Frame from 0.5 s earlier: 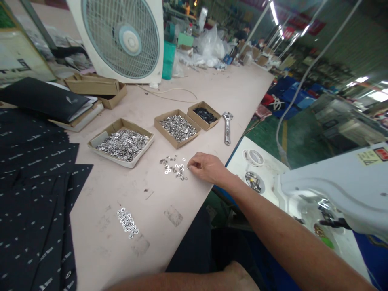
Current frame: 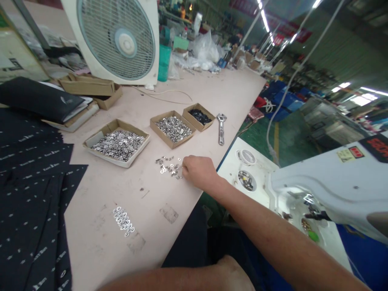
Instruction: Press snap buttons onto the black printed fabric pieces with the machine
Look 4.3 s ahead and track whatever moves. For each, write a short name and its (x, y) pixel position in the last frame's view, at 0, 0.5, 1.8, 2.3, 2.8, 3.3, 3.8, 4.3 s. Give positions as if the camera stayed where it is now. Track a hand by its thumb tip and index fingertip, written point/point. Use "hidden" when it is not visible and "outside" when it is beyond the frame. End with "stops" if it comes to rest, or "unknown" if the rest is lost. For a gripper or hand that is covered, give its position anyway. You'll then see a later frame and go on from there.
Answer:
small silver snap button part: (183, 166) (183, 167) hidden hidden hidden hidden (259, 234) (262, 232)
right hand: (186, 167)/(186, 167) (187, 168)/(182, 167) (269, 247)/(259, 242) (250, 227)/(248, 228) (268, 237)/(258, 231) (274, 240)/(259, 232) (264, 232)/(249, 225) (270, 238)/(260, 233)

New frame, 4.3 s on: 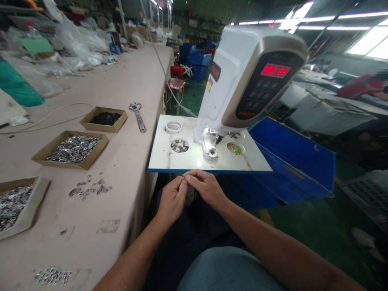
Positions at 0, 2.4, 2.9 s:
left hand: (187, 180)/(188, 191) (185, 181)/(183, 194) (167, 170)/(174, 184)
right hand: (188, 177)/(184, 179) (186, 189)/(192, 192) (177, 173)/(183, 180)

